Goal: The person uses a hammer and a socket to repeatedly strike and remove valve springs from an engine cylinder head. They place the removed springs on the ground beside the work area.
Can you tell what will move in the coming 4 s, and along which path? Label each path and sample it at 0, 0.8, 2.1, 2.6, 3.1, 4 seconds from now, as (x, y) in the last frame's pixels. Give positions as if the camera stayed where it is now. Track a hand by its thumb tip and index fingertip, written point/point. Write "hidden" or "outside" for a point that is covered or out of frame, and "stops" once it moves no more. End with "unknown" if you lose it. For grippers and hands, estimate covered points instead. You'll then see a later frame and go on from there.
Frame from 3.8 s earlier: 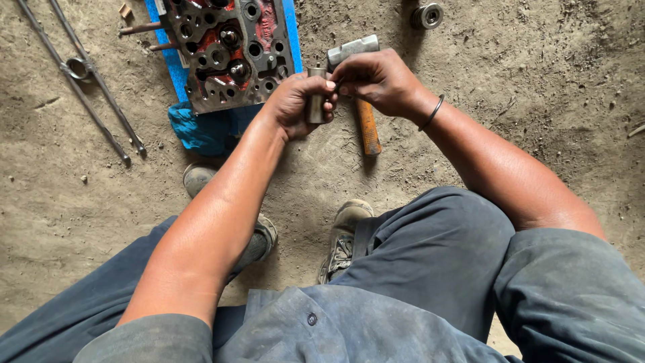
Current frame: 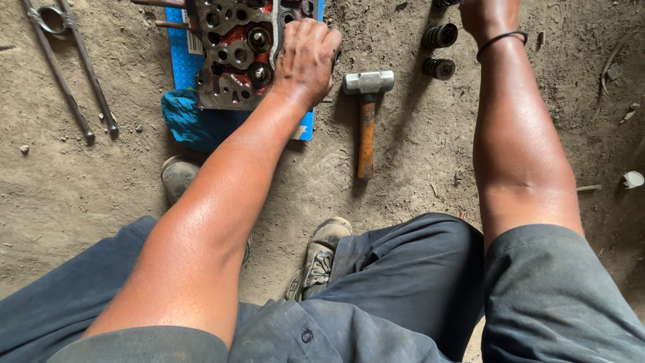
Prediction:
steel deep socket: (336, 55) (336, 54) (340, 57) (325, 23) outside outside
hammer with orange handle: (368, 111) (368, 111) (368, 111) (368, 111) (367, 109) outside
left hand: (321, 48)/(332, 44) (319, 50)/(332, 45) (322, 53)/(333, 47) (330, 30)/(323, 14) outside outside

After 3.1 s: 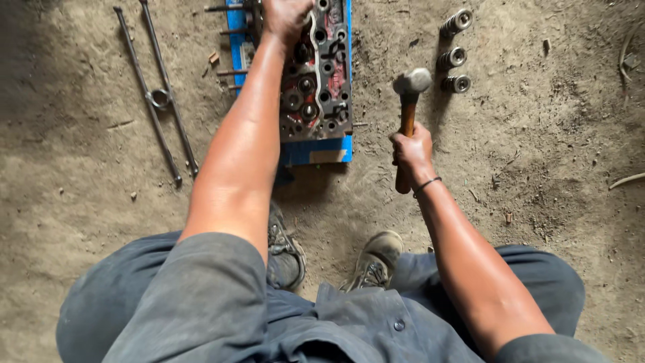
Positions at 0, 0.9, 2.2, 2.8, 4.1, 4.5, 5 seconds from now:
steel deep socket: (346, 40) (299, 0) outside outside outside outside (292, 0)
hammer with orange handle: (408, 113) outside outside (392, 19) hidden (391, 122) (391, 122)
valve spring with retainer: hidden hidden hidden hidden (310, 17) (344, 12) (328, 24)
left hand: outside (308, 9)/(309, 2) (310, 7)/(309, 6) (310, 4)/(306, 3) outside outside outside
right hand: (392, 135)/(400, 134) (337, 28)/(335, 38) (378, 16)/(375, 26) (381, 60)/(383, 63) (313, 15)/(317, 5) (341, 13)/(341, 5) (330, 18)/(326, 8)

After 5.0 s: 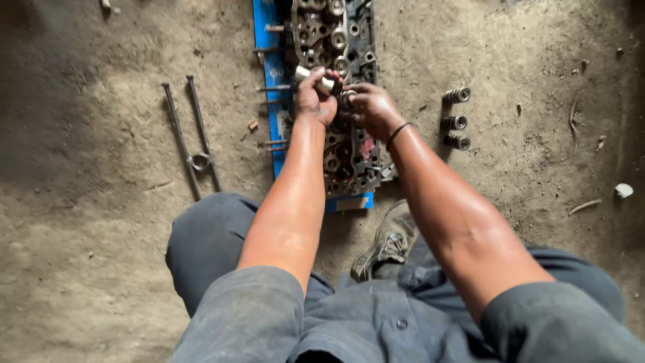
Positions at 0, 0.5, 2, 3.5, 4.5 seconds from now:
steel deep socket: (314, 80) (312, 84) (294, 82) (326, 89) (441, 136)
valve spring with retainer: (348, 100) (344, 102) (343, 105) (473, 72) (466, 93)
left hand: (322, 71)/(321, 71) (316, 72)/(319, 75) (305, 63)/(307, 71) (341, 80)/(340, 86) (446, 135)/(444, 124)
right hand: (351, 96)/(346, 87) (347, 103)/(342, 92) (338, 111)/(340, 97) (470, 63)/(470, 67) (413, 116)/(396, 111)

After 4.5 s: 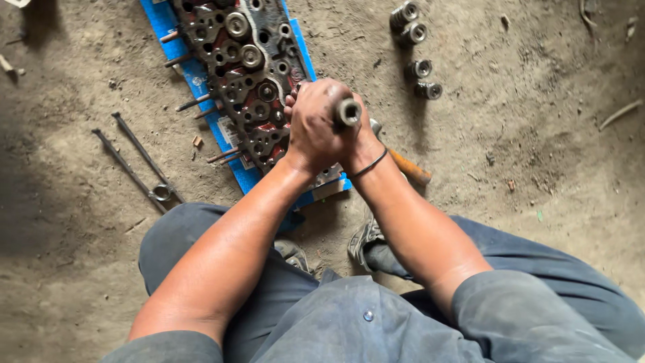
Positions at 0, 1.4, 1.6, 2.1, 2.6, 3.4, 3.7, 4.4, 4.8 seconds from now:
steel deep socket: (348, 112) (242, 30) (267, 27) (268, 52) (258, 55) (257, 46) (251, 40) (251, 52) (252, 51)
hammer with orange handle: (395, 157) (395, 157) (386, 148) (391, 123) (289, 90) (340, 22) (334, 113) (332, 129) (474, 90)
left hand: (354, 108)/(345, 97) (265, 32)/(258, 27) (283, 29)/(265, 11) (297, 44)/(284, 26) (271, 54)/(269, 49) (263, 49)/(258, 48) (261, 48)/(257, 45) (272, 44)/(263, 56) (271, 45)/(262, 59)
right hand: (331, 84)/(308, 85) (394, 115)/(403, 101) (387, 163)/(398, 150) (384, 139)/(398, 131) (276, 105)/(283, 94) (320, 65)/(319, 66) (326, 135)/(330, 133) (325, 147)/(329, 143) (325, 97)/(325, 99)

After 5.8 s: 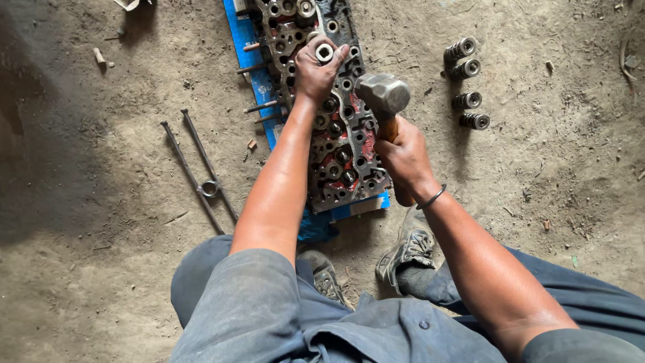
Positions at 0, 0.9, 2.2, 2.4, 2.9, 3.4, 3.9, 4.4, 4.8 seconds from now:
steel deep socket: (324, 52) (327, 65) (285, 51) (313, 56) (341, 77) (374, 71) (319, 60) (336, 65) (335, 65)
hammer with orange handle: (388, 125) (542, 47) (423, 133) (423, 134) (419, 122) (419, 122) (426, 139) (429, 133) (390, 98)
left hand: (346, 48)/(337, 61) (337, 53)/(327, 65) (301, 37)/(301, 44) (324, 64)/(319, 57) (349, 87)/(344, 81) (391, 74)/(380, 70) (343, 59)/(334, 48) (351, 65)/(350, 63) (346, 66)/(343, 66)
right hand: (379, 146)/(384, 140) (394, 89)/(394, 86) (417, 151)/(423, 150) (424, 148)/(433, 142) (401, 115)/(405, 106) (440, 80)/(435, 83) (418, 155)/(441, 140) (421, 149)/(430, 150) (384, 121)/(391, 126)

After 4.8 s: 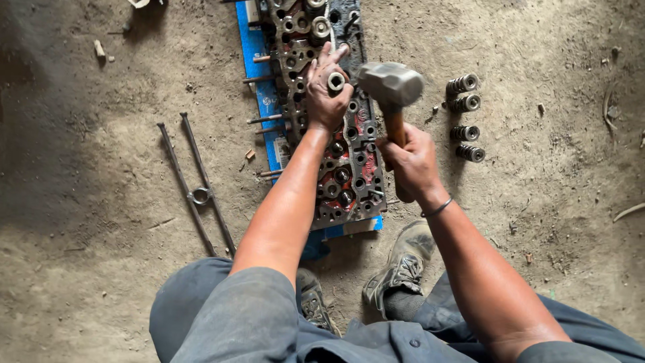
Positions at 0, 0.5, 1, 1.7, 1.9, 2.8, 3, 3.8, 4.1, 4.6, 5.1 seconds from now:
steel deep socket: (336, 82) (334, 83) (330, 79) (282, 70) (286, 76) (302, 87) (298, 85) (308, 81) (309, 82) (318, 67) (317, 66)
hammer with orange handle: (394, 121) (464, 92) (409, 71) (410, 164) (385, 155) stops
valve spring with retainer: (330, 85) (330, 85) (330, 85) (330, 85) (330, 85) (327, 81) (326, 81) (330, 86) (330, 87) (342, 83) (344, 78)
left hand: (346, 84)/(344, 84) (350, 71)/(345, 66) (343, 68)/(339, 65) (299, 55)/(300, 60) (305, 70)/(302, 74) (323, 90)/(315, 80) (322, 87)/(315, 78) (324, 89)/(319, 92) (326, 89)/(321, 88) (334, 82)/(330, 78) (337, 72)/(330, 78)
right hand: (382, 141)/(388, 146) (438, 107)/(426, 104) (428, 97)/(432, 110) (411, 179)/(420, 173) (404, 146)/(417, 140) (334, 76)/(329, 70) (336, 76)/(331, 70) (338, 84)/(333, 86) (336, 84)/(333, 87) (349, 77)/(347, 83) (353, 70)/(351, 78)

